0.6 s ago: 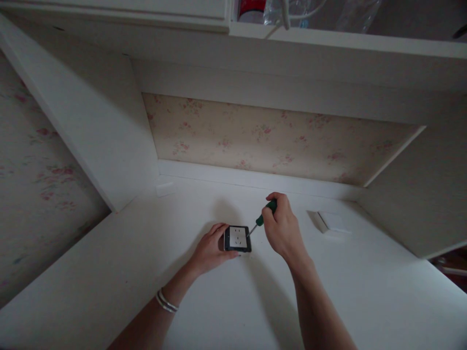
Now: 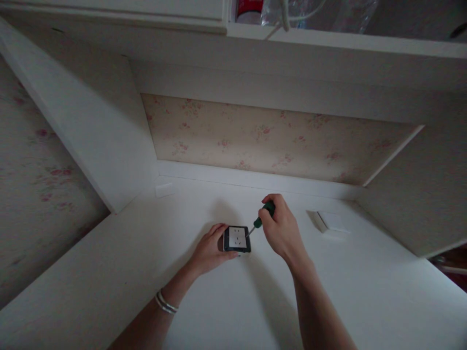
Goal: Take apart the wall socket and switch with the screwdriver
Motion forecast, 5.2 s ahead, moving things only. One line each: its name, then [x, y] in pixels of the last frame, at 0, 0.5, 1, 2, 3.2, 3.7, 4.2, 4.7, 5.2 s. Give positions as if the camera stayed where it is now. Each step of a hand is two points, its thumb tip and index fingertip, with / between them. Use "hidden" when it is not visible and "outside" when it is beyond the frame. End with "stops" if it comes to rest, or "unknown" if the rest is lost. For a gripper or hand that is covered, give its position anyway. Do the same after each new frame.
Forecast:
green-handled screwdriver: [261, 218] [262, 218] [263, 218] [255, 217] [259, 219] [258, 219] [250, 219] [248, 215] [251, 219]
right hand: [264, 208]/[264, 205] [264, 210]/[264, 203] [263, 204]/[264, 204] [257, 209]/[257, 207] [255, 208]/[256, 205] [253, 205]/[252, 202] [248, 217]/[244, 205] [247, 212]/[253, 204] [248, 213]/[243, 199]

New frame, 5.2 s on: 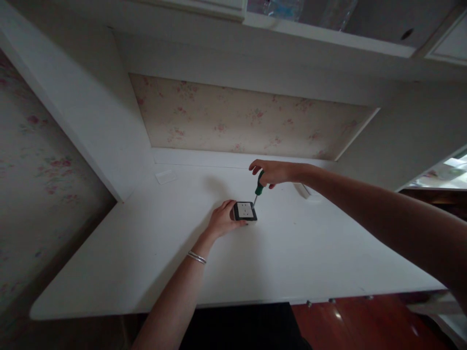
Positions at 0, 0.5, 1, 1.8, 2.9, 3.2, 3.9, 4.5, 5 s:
green-handled screwdriver: [259, 188] [263, 189] [262, 190] [260, 189] [261, 191] [266, 195] stops
right hand: [257, 183]/[250, 174] [260, 185]/[261, 181] [260, 184]/[256, 178] [258, 182]/[256, 177] [260, 186]/[259, 182] [266, 191]/[261, 188] [264, 190]/[261, 188] [266, 193]/[258, 181] [265, 190]/[264, 188]

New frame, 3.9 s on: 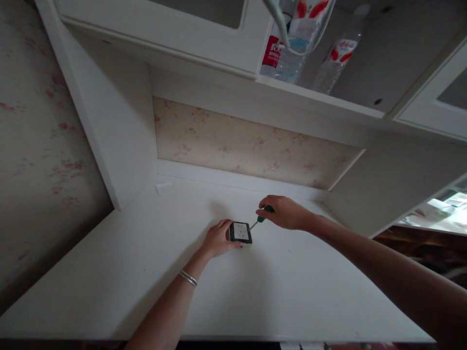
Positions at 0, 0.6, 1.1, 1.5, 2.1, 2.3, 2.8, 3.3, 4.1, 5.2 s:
green-handled screwdriver: [262, 217] [261, 216] [262, 216] [253, 213] [241, 213] [239, 210] stops
right hand: [262, 213]/[260, 210] [264, 217]/[257, 204] [263, 213]/[263, 212] [256, 206]/[254, 207] [238, 203]/[241, 208] [239, 204]/[233, 200] [236, 205]/[229, 200] [237, 201]/[233, 196] [237, 206]/[235, 200] [240, 209]/[228, 201]

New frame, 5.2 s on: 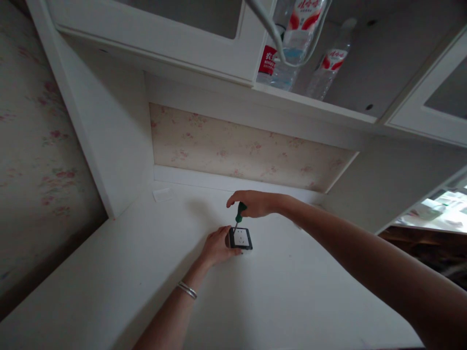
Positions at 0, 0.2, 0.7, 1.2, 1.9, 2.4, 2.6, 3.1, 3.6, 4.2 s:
right hand: [239, 215]/[227, 207] [236, 203]/[236, 205] [241, 216]/[230, 207] [235, 205]/[238, 205] [236, 204]/[238, 205] [240, 213]/[230, 207] [232, 208]/[239, 209] [240, 217]/[228, 211] [233, 214]/[237, 211] [242, 225]/[233, 220]

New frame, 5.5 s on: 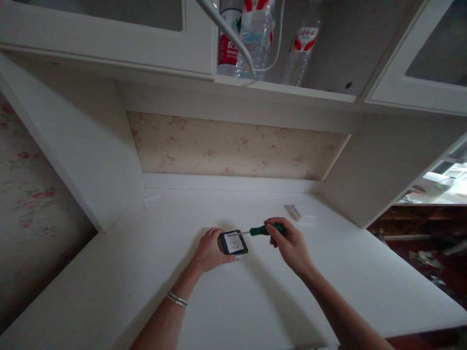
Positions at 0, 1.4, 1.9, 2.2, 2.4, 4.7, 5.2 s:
green-handled screwdriver: [260, 230] [220, 222] [216, 222] [219, 222] [219, 220] [243, 202] [263, 248]
white socket panel with dark frame: [233, 242] [232, 242] [233, 242] [233, 242] [233, 242] hidden [230, 232]
right hand: [269, 225]/[267, 223] [216, 214]/[218, 209] [215, 216]/[213, 211] [215, 211]/[214, 209] [219, 218]/[213, 211] [253, 205]/[250, 200] [268, 257]/[270, 251]

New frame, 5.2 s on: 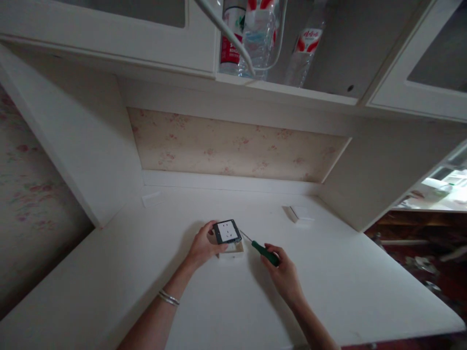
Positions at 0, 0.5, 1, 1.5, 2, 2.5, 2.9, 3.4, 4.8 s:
green-handled screwdriver: [260, 248] [252, 262] [252, 262] [252, 262] [252, 262] [252, 262] [252, 262] [252, 262] hidden
left hand: [225, 246]/[218, 223] [227, 245]/[218, 220] [227, 240]/[220, 217] [219, 229]/[222, 225] [220, 230]/[222, 227] [222, 232]/[221, 227] [223, 233]/[223, 228] [222, 232]/[221, 233] [226, 236]/[227, 235]
right hand: [264, 257]/[266, 252] [254, 237]/[251, 237] [241, 230]/[235, 226] [241, 231]/[238, 226] [241, 231]/[237, 225] [241, 231]/[237, 226] [242, 232]/[237, 226] [240, 233]/[237, 227] [230, 237]/[226, 232]

